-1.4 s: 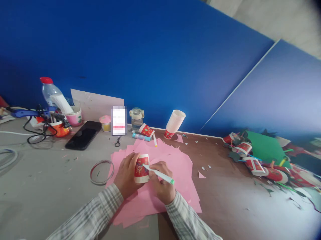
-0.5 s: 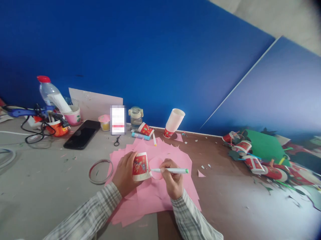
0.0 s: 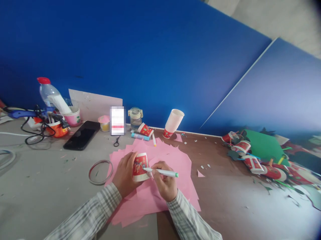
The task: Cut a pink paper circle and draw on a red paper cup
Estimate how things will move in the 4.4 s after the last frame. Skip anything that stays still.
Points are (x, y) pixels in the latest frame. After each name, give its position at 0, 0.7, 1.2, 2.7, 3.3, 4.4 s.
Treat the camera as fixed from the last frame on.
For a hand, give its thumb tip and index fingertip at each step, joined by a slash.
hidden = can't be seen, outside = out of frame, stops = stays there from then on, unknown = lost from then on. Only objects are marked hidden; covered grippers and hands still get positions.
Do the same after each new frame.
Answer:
white marker with green end: (161, 172) (158, 174) (171, 167) (158, 172) (155, 176) (161, 169)
right hand: (154, 170)/(152, 171) (150, 171)/(148, 174) (164, 164)/(160, 163) (155, 167)/(151, 158) (151, 171)/(147, 163) (156, 169)/(150, 168)

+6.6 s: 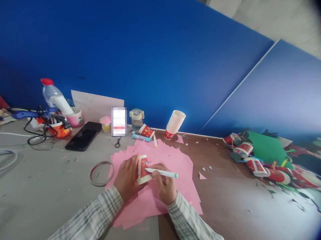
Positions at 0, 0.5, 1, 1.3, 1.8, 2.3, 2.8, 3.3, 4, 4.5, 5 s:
red patterned paper cup: (143, 169) (144, 169) (144, 170) (144, 170) (143, 170) (144, 169) (143, 167) (142, 166) (142, 164) (145, 166) (151, 161)
white marker with green end: (162, 173) (162, 171) (162, 171) (162, 171) (161, 171) (166, 170) (168, 168) (163, 170) (159, 170) (158, 173) (163, 169)
left hand: (149, 182)/(140, 155) (149, 182)/(140, 155) (149, 183)/(139, 155) (149, 182)/(139, 155) (150, 181)/(140, 155) (150, 181)/(140, 154) (148, 179)/(136, 152) (147, 177)/(136, 152) (146, 175)/(134, 150) (149, 184)/(137, 152) (131, 164)/(136, 160)
right hand: (155, 171)/(150, 169) (156, 170)/(151, 167) (156, 169)/(152, 165) (155, 169)/(150, 166) (154, 170)/(149, 166) (163, 167)/(157, 164) (164, 164)/(160, 158) (157, 169)/(156, 158) (157, 176)/(153, 159) (154, 175)/(150, 161) (161, 169)/(157, 157)

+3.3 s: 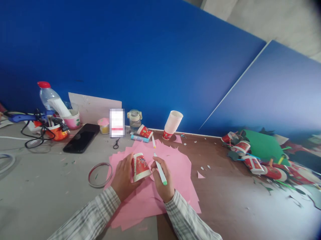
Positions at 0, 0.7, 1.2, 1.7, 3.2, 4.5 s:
red patterned paper cup: (140, 167) (140, 165) (143, 167) (149, 161) (149, 158) (140, 167)
left hand: (145, 177)/(133, 153) (144, 176)/(131, 151) (147, 184)/(134, 153) (129, 165)/(134, 161) (136, 169)/(135, 164) (144, 180)/(135, 155)
right hand: (154, 169)/(153, 158) (155, 176)/(150, 160) (152, 175)/(148, 162) (159, 170)/(155, 158) (158, 163)/(155, 157) (162, 170)/(152, 165)

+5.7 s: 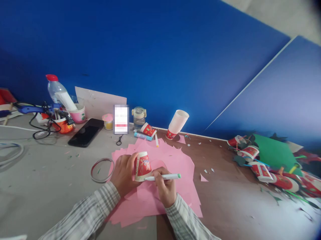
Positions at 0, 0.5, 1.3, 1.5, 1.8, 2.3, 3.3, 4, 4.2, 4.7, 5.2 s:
white marker with green end: (163, 177) (163, 177) (162, 178) (161, 178) (160, 179) (159, 179) (162, 178) (162, 177) (166, 175) (169, 173) (160, 175)
right hand: (156, 172)/(152, 177) (155, 172)/(152, 178) (154, 173)/(150, 179) (153, 173)/(150, 178) (153, 174)/(149, 180) (152, 175)/(148, 180) (154, 173)/(150, 179) (155, 173)/(152, 178) (158, 170)/(155, 176) (164, 167)/(158, 169) (155, 175)/(153, 162)

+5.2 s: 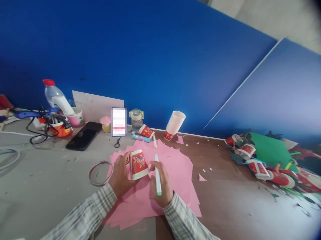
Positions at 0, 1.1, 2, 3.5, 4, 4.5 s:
white marker with green end: (157, 175) (165, 172) (157, 175) (161, 172) stops
left hand: (143, 175)/(131, 152) (146, 177)/(137, 155) stops
right hand: (153, 176)/(150, 163) (159, 172)/(153, 164) (150, 174)/(146, 178) (155, 169)/(151, 175) (157, 168)/(152, 174) (159, 167)/(154, 173)

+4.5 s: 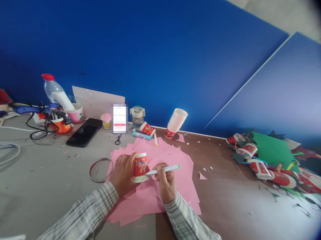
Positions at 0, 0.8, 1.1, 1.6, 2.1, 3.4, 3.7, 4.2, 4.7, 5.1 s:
right hand: (160, 165)/(154, 171) (158, 170)/(153, 162) (160, 166)/(153, 167) (160, 166)/(154, 168) (160, 166)/(153, 167) (158, 166)/(152, 170) (159, 166)/(153, 170) (158, 166)/(152, 170) (159, 164)/(153, 169) (160, 164)/(154, 168)

